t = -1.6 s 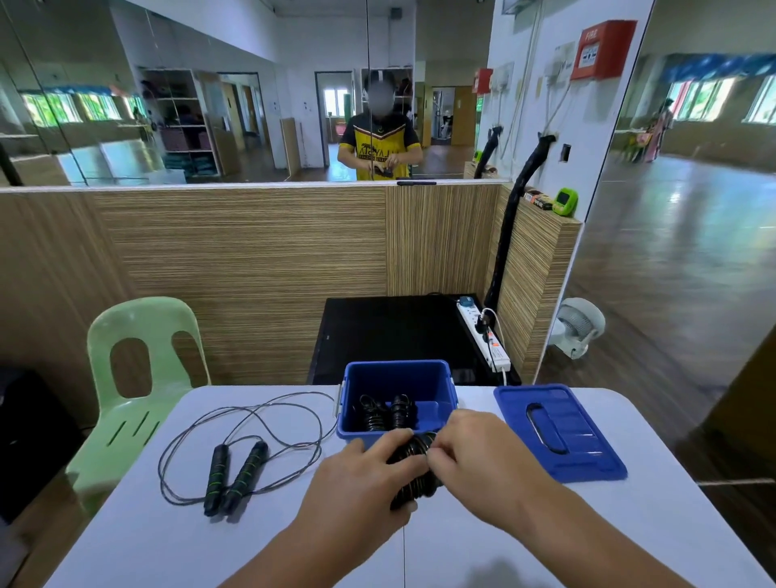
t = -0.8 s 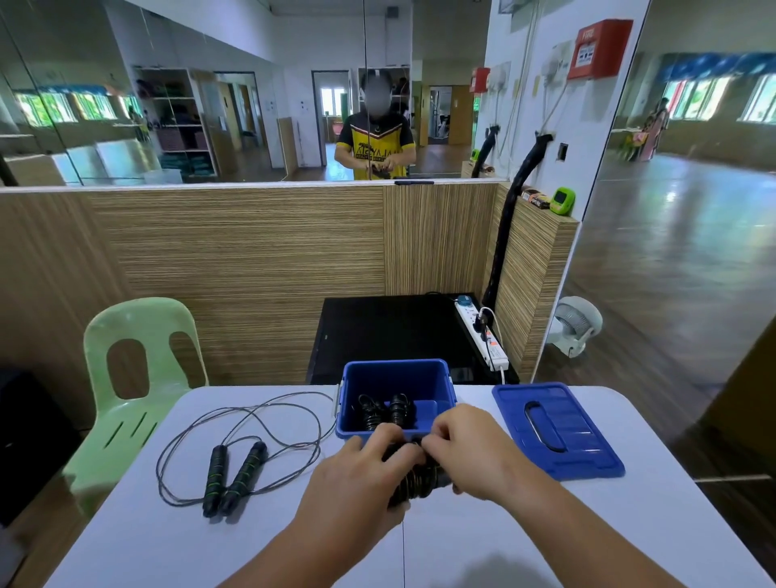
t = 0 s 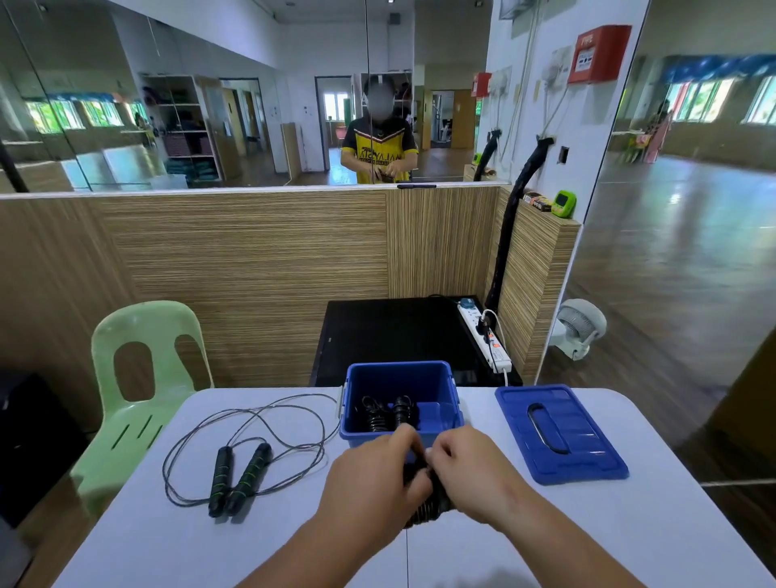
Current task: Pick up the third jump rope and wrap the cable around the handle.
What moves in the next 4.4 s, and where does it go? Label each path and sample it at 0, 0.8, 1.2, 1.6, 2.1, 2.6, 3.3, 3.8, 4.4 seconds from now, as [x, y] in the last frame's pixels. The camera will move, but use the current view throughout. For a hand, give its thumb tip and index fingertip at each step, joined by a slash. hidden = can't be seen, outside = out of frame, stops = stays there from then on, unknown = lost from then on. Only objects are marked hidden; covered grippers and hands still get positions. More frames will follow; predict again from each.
left hand: [431, 466]/[423, 450] [426, 478]/[413, 476] [422, 480]/[410, 474] [429, 460]/[422, 447] [420, 480]/[425, 465] [416, 466]/[418, 464] [425, 473]/[420, 462] [425, 457]/[422, 455] [423, 450]/[418, 446]
right hand: [432, 447]/[449, 471] [434, 451]/[442, 474] [435, 481]/[445, 483] [441, 467]/[434, 482] [438, 469]/[437, 482] [436, 454]/[437, 474] [441, 461]/[439, 478] [434, 458]/[427, 469] [437, 466]/[414, 448]

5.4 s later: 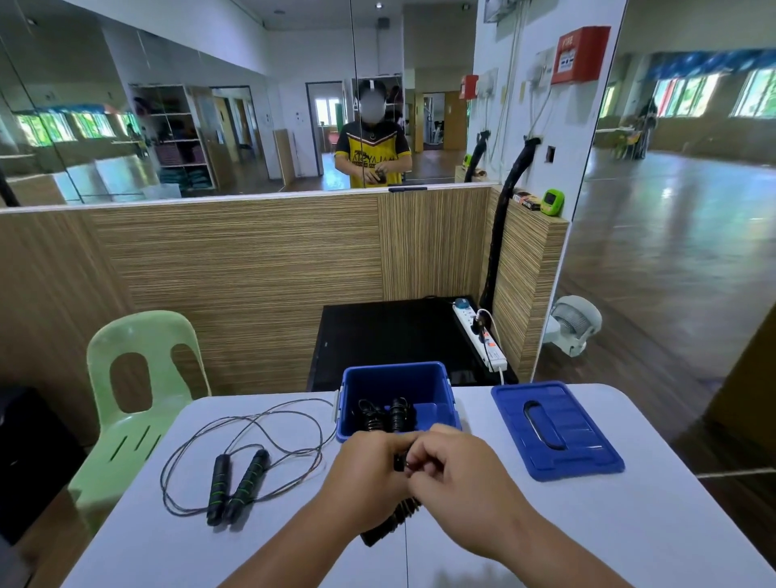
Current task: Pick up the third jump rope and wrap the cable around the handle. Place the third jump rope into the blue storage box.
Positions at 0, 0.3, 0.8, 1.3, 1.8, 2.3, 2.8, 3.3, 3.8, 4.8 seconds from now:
black jump rope with green-striped handles: [401, 487] [410, 489] [414, 447] [428, 439] [414, 415] [418, 398] [424, 401] [425, 416] [429, 425] [423, 424]
left hand: [424, 474]/[441, 457] [431, 470]/[443, 462] [422, 423]/[420, 424] [426, 413]/[429, 415] [350, 385]/[357, 398] [348, 402]/[337, 391] [345, 404]/[346, 391] [343, 409]/[338, 387] stops
right hand: [418, 475]/[411, 480] [428, 458]/[408, 461] [436, 446]/[439, 424] [448, 433]/[436, 422] [419, 406]/[408, 401] [412, 385]/[406, 382] [420, 388]/[417, 389] [417, 403]/[422, 404] [427, 414]/[435, 412] [438, 419]/[431, 420]

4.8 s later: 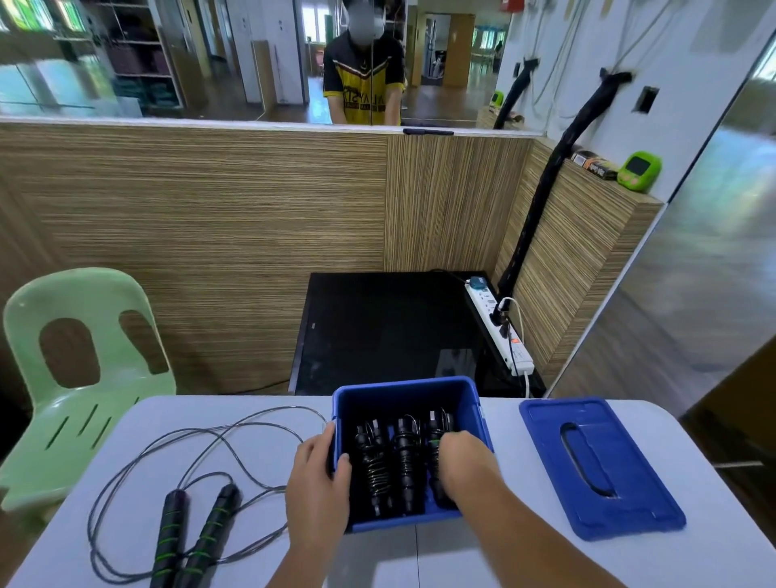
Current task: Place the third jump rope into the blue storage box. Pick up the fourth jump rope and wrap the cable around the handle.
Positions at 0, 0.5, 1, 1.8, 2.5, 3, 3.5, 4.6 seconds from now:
black jump rope with green-striped handles: [192, 536] [192, 536] [192, 536] [192, 536] [192, 536] [192, 536] [189, 541] [235, 532]
left hand: [341, 453]/[329, 421] [344, 440]/[335, 410] [352, 441]/[322, 413] [371, 459]/[346, 420] [255, 541]/[229, 512] [168, 560]/[160, 534] [168, 556]/[161, 525] [234, 571]/[206, 518]
right hand: [470, 467]/[456, 463] [436, 480]/[441, 489] [433, 484]/[436, 489] [432, 470]/[433, 434] [281, 518]/[284, 465] [194, 534]/[214, 503] [189, 534]/[222, 506] [227, 496]/[211, 523]

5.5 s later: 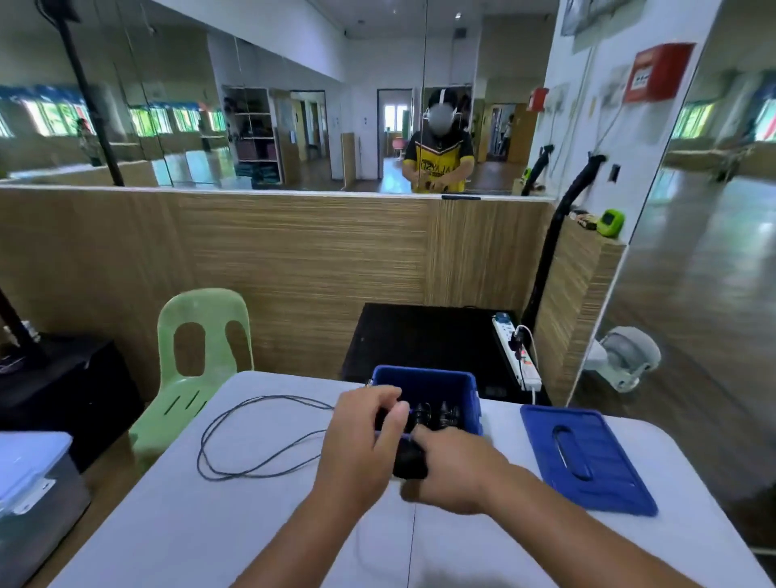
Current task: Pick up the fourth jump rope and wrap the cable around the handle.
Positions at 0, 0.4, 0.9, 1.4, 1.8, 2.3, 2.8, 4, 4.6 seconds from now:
black jump rope with green-striped handles: [409, 456] [454, 449] [464, 414] [475, 372] [505, 341] [525, 352] [536, 352] [513, 406] [520, 393]
left hand: [400, 406]/[407, 413] [457, 405]/[453, 438] [474, 390]/[466, 416] [457, 366]/[449, 403] [443, 347]/[427, 387] [458, 347]/[457, 394] [471, 361]/[464, 405] [464, 367]/[436, 380] [470, 381]/[469, 404]
right hand: [403, 490]/[411, 460] [442, 473]/[456, 435] [471, 431]/[466, 393] [472, 384]/[473, 350] [497, 361]/[490, 329] [520, 342]/[508, 302] [549, 333]/[547, 296] [526, 353]/[516, 357] [527, 351]/[510, 359]

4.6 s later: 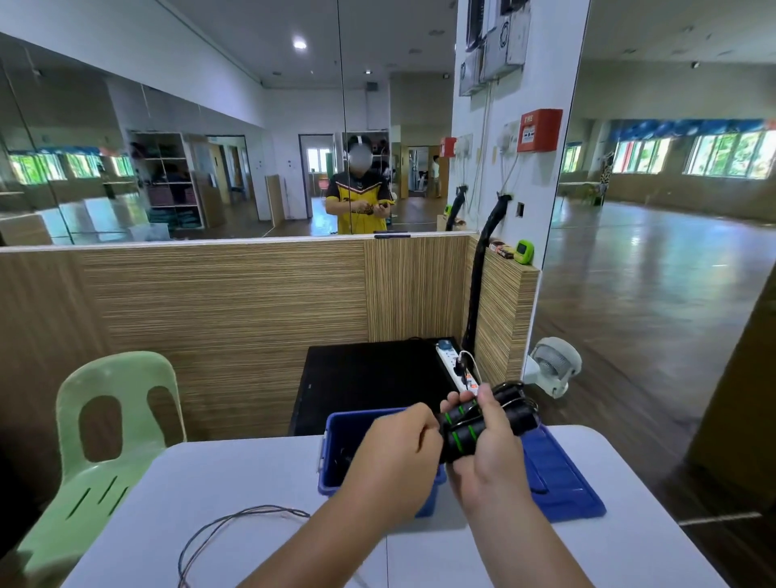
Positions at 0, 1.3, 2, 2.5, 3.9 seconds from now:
black jump rope with green-striped handles: [477, 427] [442, 466] [459, 431] [456, 426] [411, 392]
left hand: [430, 423]/[432, 448] [395, 456]/[389, 465] [418, 410]/[411, 407] [438, 414]/[411, 405] [382, 361]/[384, 384]
right hand: [477, 384]/[463, 394] [456, 410]/[435, 421] [456, 396]/[446, 395] [492, 394]/[467, 385] [394, 457]/[394, 490]

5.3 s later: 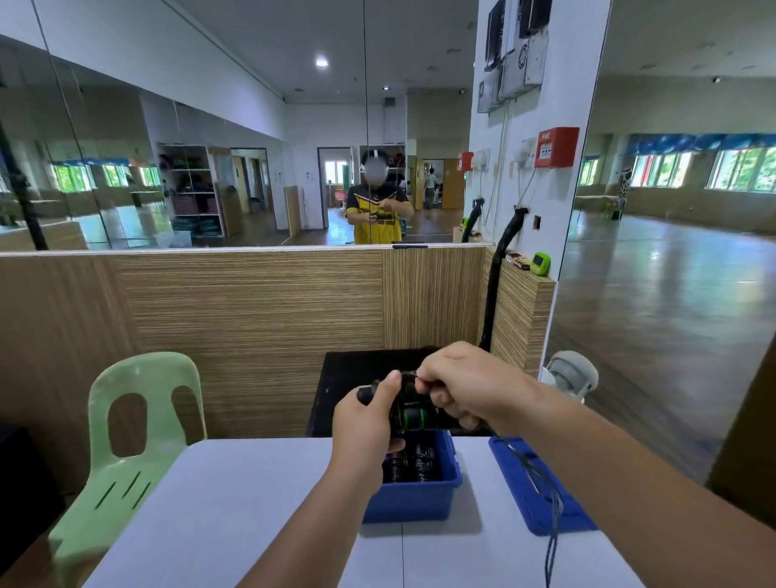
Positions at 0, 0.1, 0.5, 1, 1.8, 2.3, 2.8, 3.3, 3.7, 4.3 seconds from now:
black jump rope with green-striped handles: [415, 406] [412, 405] [422, 383] [435, 410] [411, 405] [423, 395] [422, 410] [409, 416] [403, 395] [426, 414]
left hand: [397, 371]/[401, 394] [395, 367]/[400, 391] [388, 349]/[393, 370] [410, 368]/[404, 391] [390, 370]/[383, 401] [391, 362]/[387, 388] [395, 374]/[382, 391] [379, 381]/[368, 410] [372, 366]/[365, 393] [398, 379]/[382, 399]
right hand: [424, 375]/[420, 394] [422, 386]/[416, 406] [411, 460]/[417, 494] [444, 395]/[450, 406] [421, 384]/[416, 413] [413, 450]/[414, 480] [433, 380]/[433, 389] [412, 368]/[420, 397] [399, 453]/[400, 489] [442, 402]/[455, 412]

